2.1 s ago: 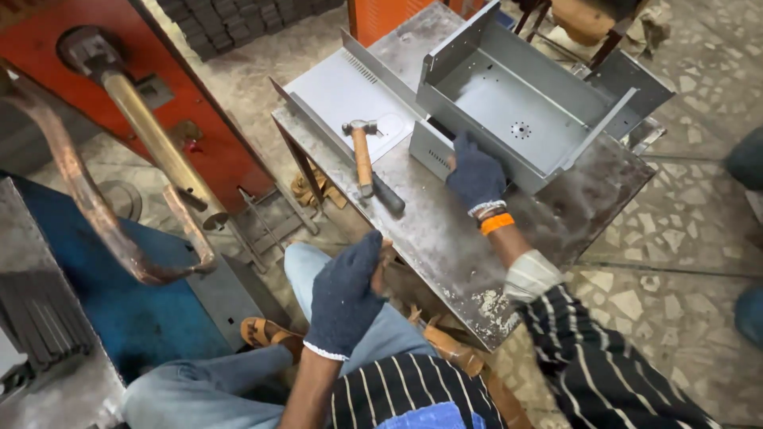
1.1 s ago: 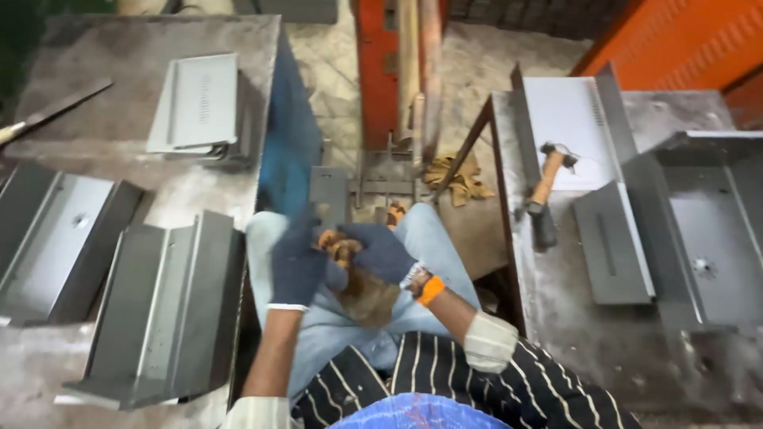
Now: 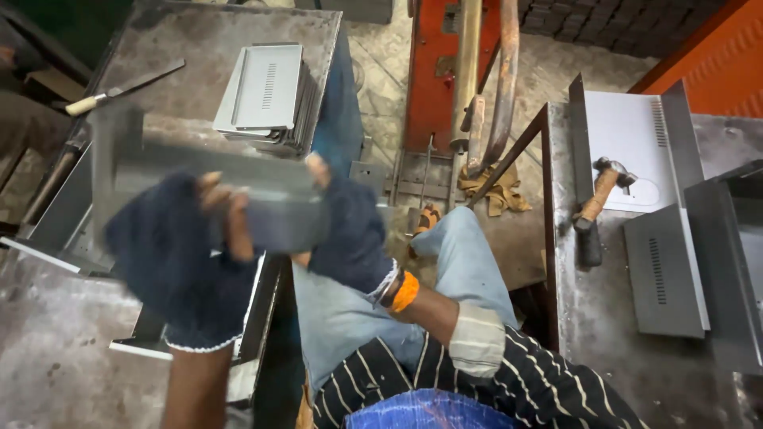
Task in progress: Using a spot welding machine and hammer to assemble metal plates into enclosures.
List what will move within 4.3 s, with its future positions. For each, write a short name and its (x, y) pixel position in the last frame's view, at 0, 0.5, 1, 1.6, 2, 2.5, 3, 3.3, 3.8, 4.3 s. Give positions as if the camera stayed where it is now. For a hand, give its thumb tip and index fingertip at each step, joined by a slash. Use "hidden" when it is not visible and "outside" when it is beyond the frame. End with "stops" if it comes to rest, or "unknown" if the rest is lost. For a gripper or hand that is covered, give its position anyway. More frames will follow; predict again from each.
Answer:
grey folded metal enclosure body: (209, 185) (588, 79) (638, 146) (529, 126) (529, 136) (526, 139) (532, 140) (524, 128) (536, 135) (537, 139)
small vented grey end plate: (267, 86) (267, 86) (267, 86) (267, 86) (267, 86) (278, 122) (221, 65) (323, 184) (338, 182) (414, 223)
left hand: (233, 188)/(213, 183) (504, 188)/(492, 159) (551, 228)/(553, 217) (514, 232)/(509, 218) (385, 157)/(393, 155) (274, 180)/(266, 156) (183, 75)/(139, 51) (254, 141)/(287, 120) (333, 168)/(365, 168) (392, 194)/(425, 212)
right hand: (290, 248)/(309, 166) (596, 175)/(604, 154) (584, 213)/(585, 198) (529, 206)/(514, 194) (481, 261)/(506, 220) (486, 258)/(509, 222) (493, 251)/(510, 219) (501, 235)/(519, 208) (524, 222)/(513, 213) (487, 256)/(507, 222)

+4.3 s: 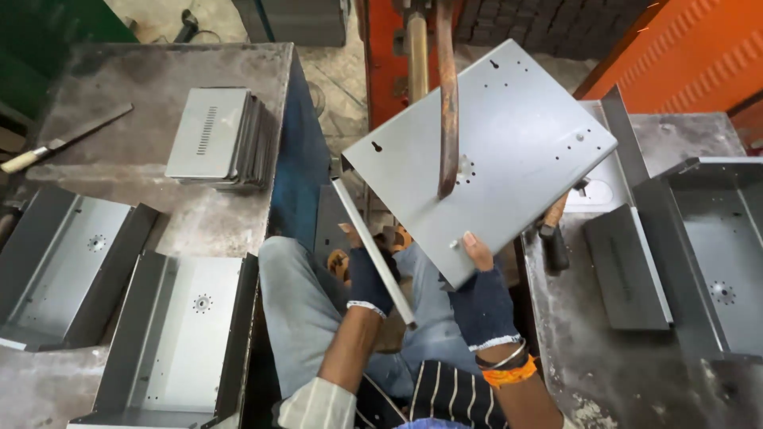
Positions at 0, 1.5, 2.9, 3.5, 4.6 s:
grey folded metal enclosure body: (480, 158) (475, 152) (490, 103) (493, 99) (494, 125)
small vented grey end plate: (373, 250) (396, 219) (397, 133) (394, 138) (473, 217)
left hand: (349, 223)/(384, 237) (450, 273)/(376, 210) (438, 213)/(382, 138) (438, 220)/(385, 147) (396, 183)/(410, 172)
right hand: (448, 276)/(463, 242) (483, 223)/(478, 212) (473, 165)/(470, 157) (479, 161)/(473, 153) (559, 169)/(548, 166)

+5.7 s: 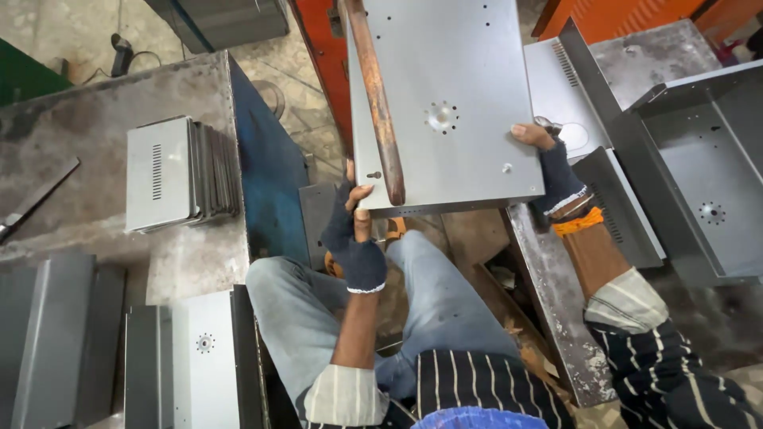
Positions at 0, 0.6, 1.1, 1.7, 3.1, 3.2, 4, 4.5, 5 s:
grey folded metal enclosure body: (444, 101) (444, 95) (428, 96) (391, 106) (418, 152) (419, 162) (506, 144) stops
small vented grey end plate: (444, 207) (470, 193) (444, 198) (401, 213) (386, 230) (362, 222) (391, 202) stops
left hand: (364, 204)/(369, 187) (398, 204)/(384, 173) (366, 203)/(353, 172) (319, 228)/(328, 223) (357, 201)/(327, 205) (361, 191)/(320, 190) (401, 203)/(370, 153) (400, 210)/(372, 159) (397, 211)/(371, 162)
right hand: (521, 130)/(498, 131) (527, 96)/(505, 98) (511, 108)/(491, 109) (470, 133)/(462, 124) (463, 200)/(477, 184) (462, 181)/(490, 148) (423, 128)/(452, 149) stops

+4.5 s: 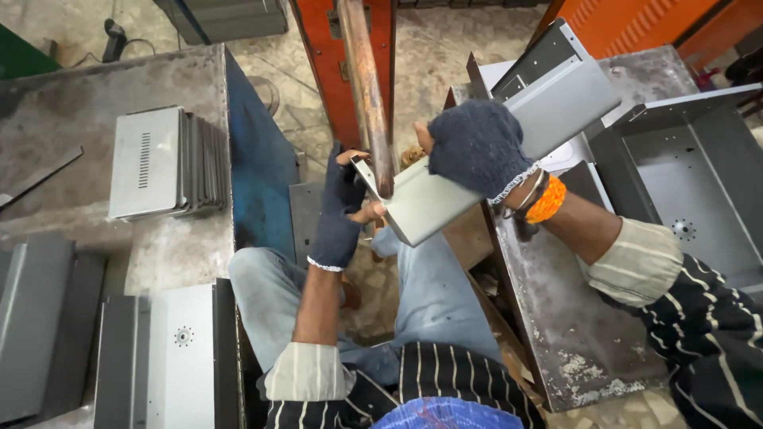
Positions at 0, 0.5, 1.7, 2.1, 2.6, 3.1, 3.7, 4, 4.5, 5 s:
grey folded metal enclosure body: (495, 143) (496, 144) (477, 133) (483, 138) (409, 237) (380, 263) (271, 169) (267, 162) (260, 161) (260, 162)
small vented grey end plate: (379, 200) (379, 200) (372, 186) (381, 200) (376, 243) (415, 266) (401, 187) (401, 175) (399, 181) (401, 182)
left hand: (388, 207)/(364, 156) (385, 208)/(363, 159) (359, 168)/(362, 135) (324, 171)/(371, 145) (295, 255)/(313, 232) (309, 219)/(319, 243) (340, 123)/(320, 142) (334, 123)/(314, 145) (334, 123)/(313, 153) (334, 125)/(314, 154)
right hand: (421, 138)/(448, 150) (419, 134)/(447, 148) (405, 121)/(425, 133) (436, 152)/(450, 151) (454, 177)/(469, 212) (512, 195)/(477, 172) (394, 202)/(419, 129) (391, 200)/(410, 127) (390, 202)/(404, 142) (388, 203)/(409, 132)

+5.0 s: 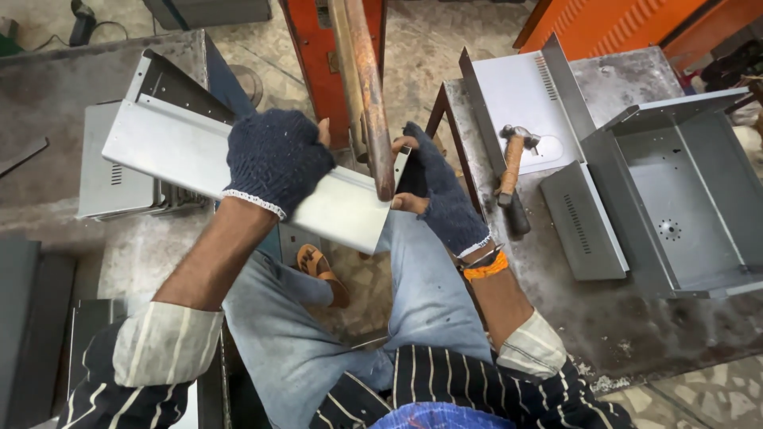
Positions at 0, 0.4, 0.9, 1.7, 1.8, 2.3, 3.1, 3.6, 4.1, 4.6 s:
grey folded metal enclosure body: (250, 163) (252, 162) (259, 168) (258, 169) (256, 171) (259, 174) (267, 185) (276, 153) (281, 145) (282, 175)
small vented grey end plate: (397, 185) (396, 187) (398, 187) (397, 192) (396, 188) (395, 190) (398, 197) (401, 165) (407, 168) (408, 187)
left hand: (328, 125)/(306, 154) (334, 130)/(310, 159) (335, 134)/(311, 153) (333, 137)/(310, 152) (334, 137)/(310, 154) (329, 155)/(311, 157) (339, 164)/(323, 164) (343, 111)/(322, 123) (353, 112)/(330, 122) (350, 142)/(332, 151)
right hand: (385, 206)/(405, 133) (383, 210)/(395, 151) (391, 206)/(397, 149) (388, 208)/(399, 154) (388, 210)/(397, 156) (390, 207)/(397, 154) (392, 213)/(398, 159) (426, 124)/(397, 119) (442, 127)/(411, 123) (418, 187)/(426, 141)

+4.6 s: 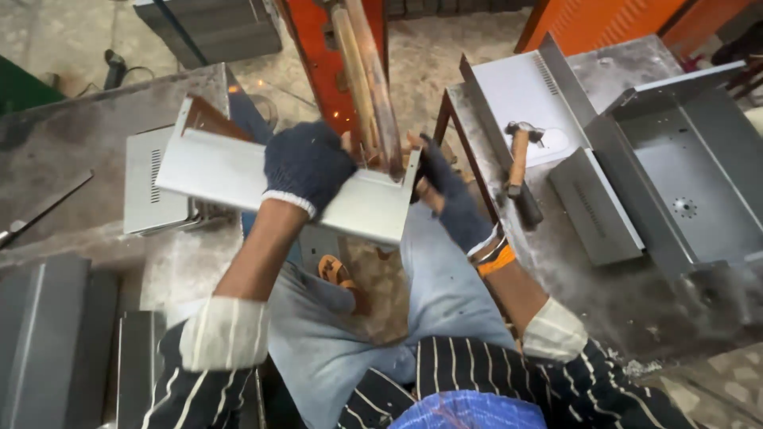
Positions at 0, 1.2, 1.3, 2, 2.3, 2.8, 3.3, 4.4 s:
grey folded metal enclosure body: (290, 179) (650, 300) (740, 209) outside (622, 188) stops
small vented grey end plate: (410, 185) outside (756, 277) (658, 153) (650, 180) stops
grey folded metal enclosure body: (149, 352) hidden hidden hidden hidden (178, 404) (152, 391) (573, 105)
left hand: (349, 145)/(334, 155) (701, 309)/(665, 287) (721, 313)/(713, 253) (505, 244)/(516, 233) (451, 234)/(451, 224) (244, 339)/(217, 335) (228, 348)/(203, 343) (521, 238)/(508, 217)
right hand: (416, 181)/(421, 138) outside outside (699, 161)/(725, 143) (505, 206)/(511, 212) (333, 306)/(318, 292) (264, 338)/(208, 320) (533, 226)/(513, 225)

